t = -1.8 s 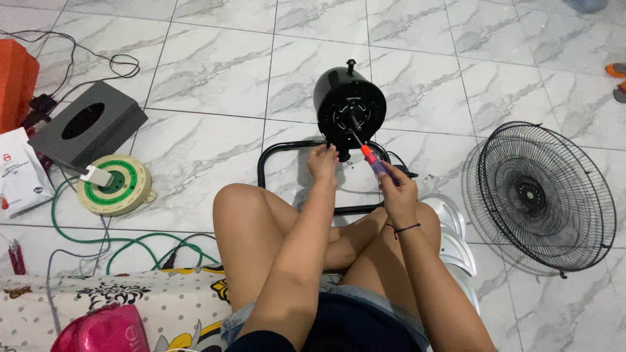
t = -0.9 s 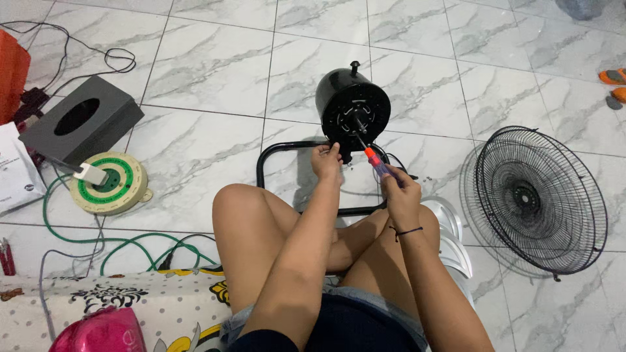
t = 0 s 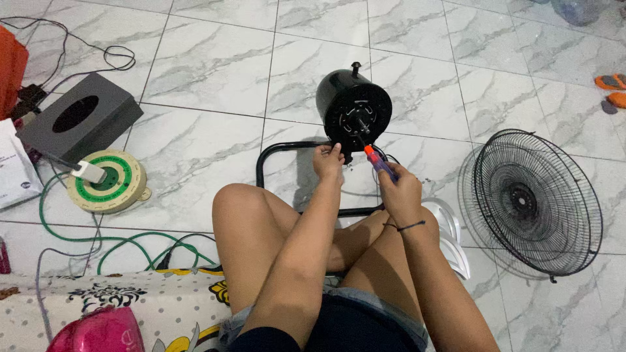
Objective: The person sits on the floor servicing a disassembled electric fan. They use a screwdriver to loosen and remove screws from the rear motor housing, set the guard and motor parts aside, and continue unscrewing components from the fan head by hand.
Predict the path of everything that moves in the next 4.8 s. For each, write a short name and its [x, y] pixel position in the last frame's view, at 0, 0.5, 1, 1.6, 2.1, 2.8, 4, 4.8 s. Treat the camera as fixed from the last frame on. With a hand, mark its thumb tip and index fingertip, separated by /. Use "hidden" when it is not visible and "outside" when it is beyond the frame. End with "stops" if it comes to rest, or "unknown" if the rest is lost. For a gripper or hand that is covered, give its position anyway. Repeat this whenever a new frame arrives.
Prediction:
screwdriver with purple and orange handle: [375, 158] [374, 150] [375, 148] [376, 166] [376, 165] [372, 161] [377, 172] [370, 163]
left hand: [340, 140]/[332, 144] [341, 140]/[335, 143] [342, 139]/[336, 144] [344, 128]/[311, 81] [342, 128]/[330, 108] [359, 129]/[366, 132] [366, 139]/[370, 143] [365, 139]/[369, 141]
right hand: [382, 170]/[386, 165] [382, 164]/[384, 155] [378, 167]/[384, 150] [391, 173]/[378, 176] [391, 175]/[384, 177] [376, 170]/[375, 166] [378, 175]/[372, 184] [370, 177]/[377, 171]

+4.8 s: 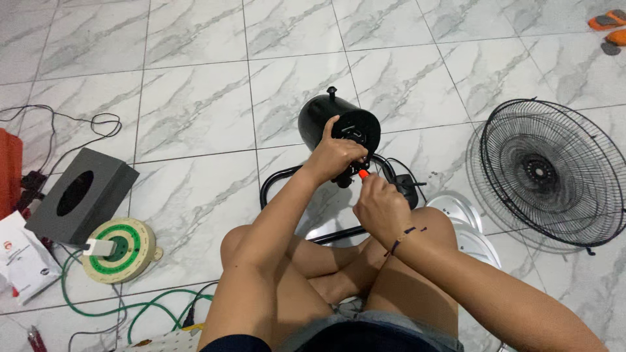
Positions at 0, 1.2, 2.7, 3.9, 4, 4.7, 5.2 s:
screwdriver with purple and orange handle: [368, 179] [370, 179] [363, 191] [376, 185] stops
left hand: [357, 154]/[362, 156] [358, 155]/[362, 157] [373, 141]/[368, 155] [326, 161]/[290, 112] [327, 162]/[295, 111] [333, 168]/[307, 116] [334, 168]/[310, 114]
right hand: [370, 194]/[377, 185] [376, 187]/[380, 188] [371, 195]/[362, 196] [393, 197]/[383, 184] [398, 195]/[386, 185] [392, 195]/[384, 192] [384, 199]/[388, 182]

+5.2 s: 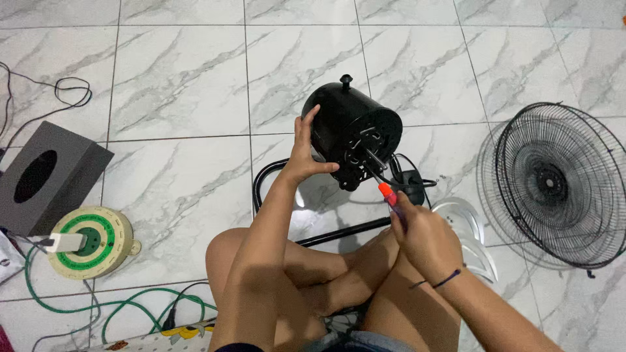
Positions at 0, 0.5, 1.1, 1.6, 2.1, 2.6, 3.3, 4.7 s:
screwdriver with purple and orange handle: [391, 198] [392, 198] [397, 216] [397, 216] [401, 213] [401, 209] [401, 207] [406, 220]
black fan motor head: [352, 128] [354, 128] [359, 136] [359, 135] [361, 134] [360, 132] [360, 130] [363, 135]
left hand: [339, 171]/[316, 106] [340, 170]/[319, 108] [343, 182]/[321, 115] [347, 182]/[322, 115] [349, 182]/[328, 117] [348, 180]/[328, 116] [348, 178]/[326, 115] [392, 127]/[392, 122]
right hand: [394, 216]/[400, 196] [402, 224]/[405, 196] [425, 233]/[400, 233] [418, 230]/[405, 239] [414, 225]/[401, 219] [406, 230]/[412, 204] [421, 217]/[405, 220] [427, 232]/[419, 248]

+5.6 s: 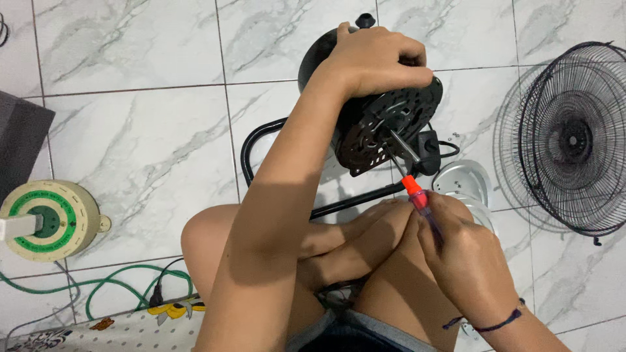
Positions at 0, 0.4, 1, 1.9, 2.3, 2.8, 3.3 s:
screwdriver with purple and orange handle: [419, 198] [413, 194] [409, 205] [375, 193] [370, 194] [376, 195] [366, 189]
left hand: [422, 83]/[414, 75] [420, 76]/[416, 67] [377, 64]/[383, 37] [340, 145]/[334, 137] [341, 143]/[337, 136] stops
right hand: [421, 222]/[429, 200] [422, 227]/[418, 186] [421, 218]/[405, 220] [393, 200]/[377, 208] [384, 200]/[359, 200] [380, 202]/[377, 194] [373, 202]/[373, 180]

